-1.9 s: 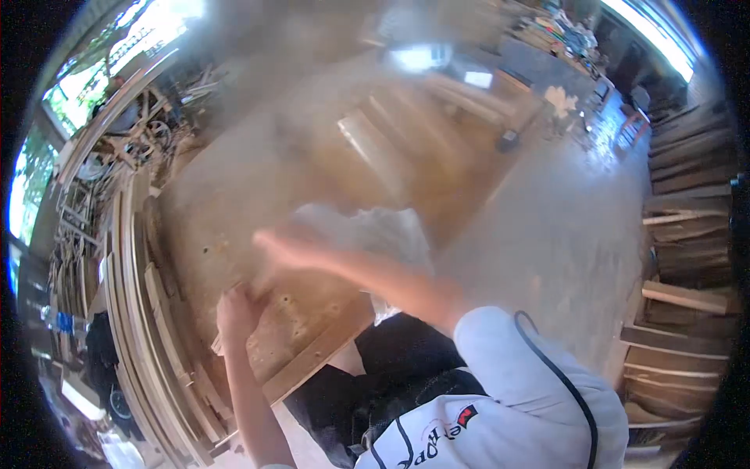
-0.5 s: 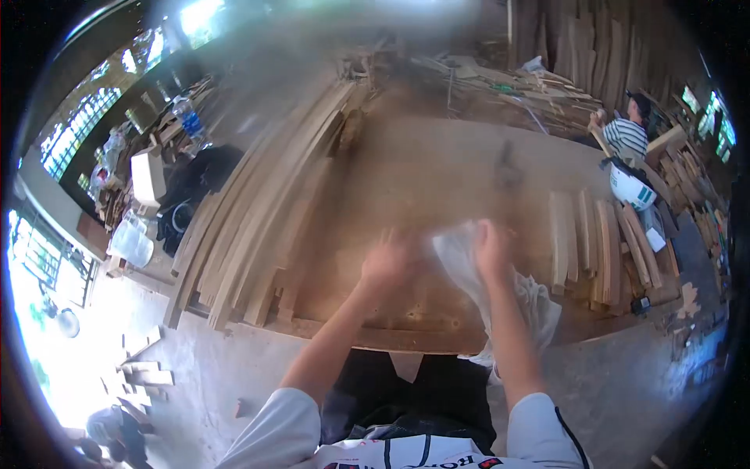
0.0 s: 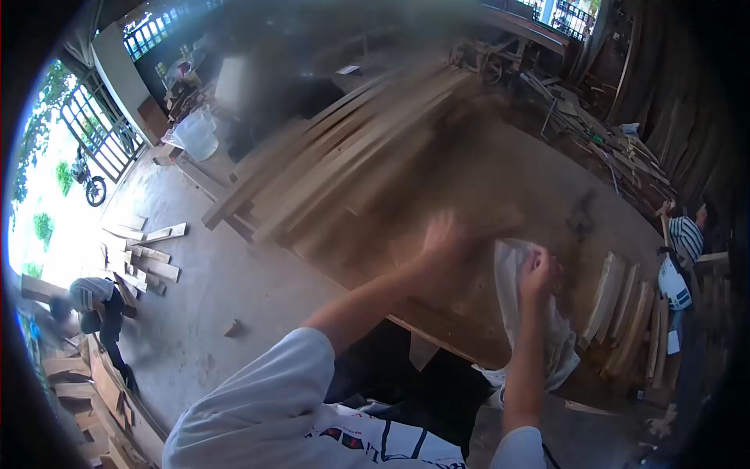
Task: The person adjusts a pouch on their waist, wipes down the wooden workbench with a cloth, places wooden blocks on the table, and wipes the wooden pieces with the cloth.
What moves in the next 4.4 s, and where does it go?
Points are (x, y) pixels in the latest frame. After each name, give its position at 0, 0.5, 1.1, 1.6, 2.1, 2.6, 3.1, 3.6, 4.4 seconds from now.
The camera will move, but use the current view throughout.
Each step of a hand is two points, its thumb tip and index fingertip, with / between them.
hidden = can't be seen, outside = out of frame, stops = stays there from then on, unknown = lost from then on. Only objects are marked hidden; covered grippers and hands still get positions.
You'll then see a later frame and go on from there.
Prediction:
white cloth: (530, 317) (527, 315) (528, 328) (528, 328) (528, 328) (528, 328) (528, 328) (528, 328) (527, 335)
short pale wooden block: (602, 299) (602, 299) (606, 294) (606, 293) (606, 292) (614, 290) (603, 276) (461, 254) (588, 295)
flat wooden plank: (463, 238) (387, 156) (381, 152) (384, 154) (386, 153) (385, 153) (372, 156) stops
left hand: (464, 249)/(462, 217) (390, 176)/(384, 140) (395, 176)/(387, 140) (395, 179)/(387, 140) (395, 177)/(387, 141) (397, 181)/(389, 141) (442, 297)/(443, 264) (460, 316)/(461, 289) (532, 346)/(540, 325)
right hand: (530, 254)/(533, 250) (531, 253)/(533, 248) (604, 300)/(620, 301) (591, 315)/(608, 308) (589, 317)/(607, 311) (595, 318)/(610, 310) (582, 316)/(596, 310) (467, 304)/(479, 284) (579, 344)/(590, 348)

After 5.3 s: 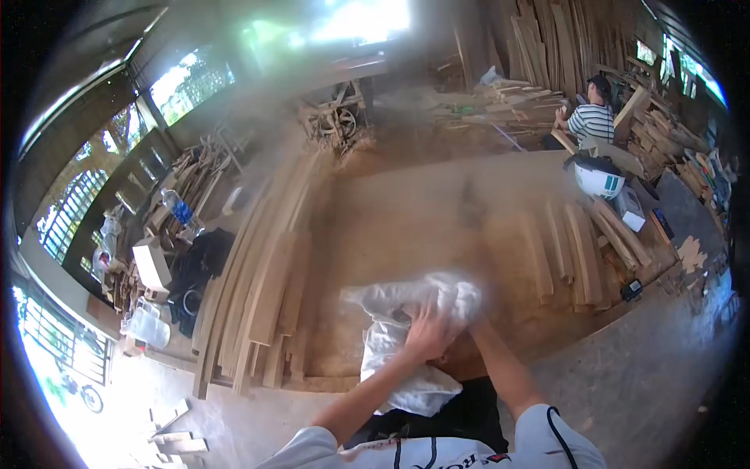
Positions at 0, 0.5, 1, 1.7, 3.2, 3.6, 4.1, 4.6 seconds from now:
white cloth: (404, 334) (373, 349) (377, 352) (372, 343) (354, 349) (351, 355) (354, 354) (370, 345)
short pale wooden block: (438, 290) (403, 297) (404, 295) (425, 297) (414, 294) (397, 298) (401, 298) (423, 292)
left hand: (457, 323)/(450, 291) (386, 299)/(380, 281) (396, 292)/(390, 279) (415, 291)/(411, 282) (397, 295)/(390, 285) (368, 292)/(361, 284) (375, 297)/(369, 285) (417, 310)/(411, 286)
right hand: (434, 307)/(436, 291) (428, 309)/(434, 291) (428, 309)/(434, 292) (432, 306)/(438, 290) (428, 306)/(435, 288) (429, 305)/(434, 287) (429, 305)/(433, 287) (439, 288)/(447, 287)

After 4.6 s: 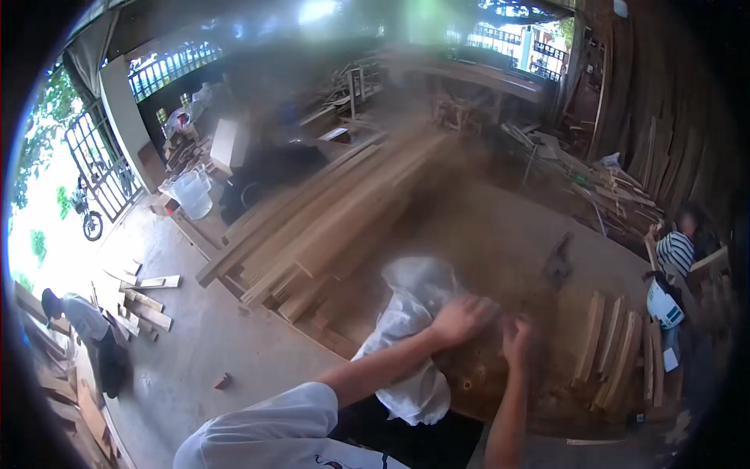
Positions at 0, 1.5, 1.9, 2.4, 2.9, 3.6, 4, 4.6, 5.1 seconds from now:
white cloth: (408, 334) (405, 334) (383, 331) (401, 334) (389, 333) (418, 335) (395, 333) (412, 334) (402, 332)
short pale wooden block: (487, 314) (489, 321) (468, 312) (471, 315) (475, 317) (476, 316) (476, 315) (491, 316) (476, 318)
left hand: (475, 326)/(484, 301) (482, 317)/(483, 300) (461, 310)/(460, 290) (475, 320)/(477, 299) (464, 312)/(464, 294) (487, 327)/(490, 306) (467, 320)/(470, 302) (479, 332)/(487, 315) (466, 322)/(471, 304)

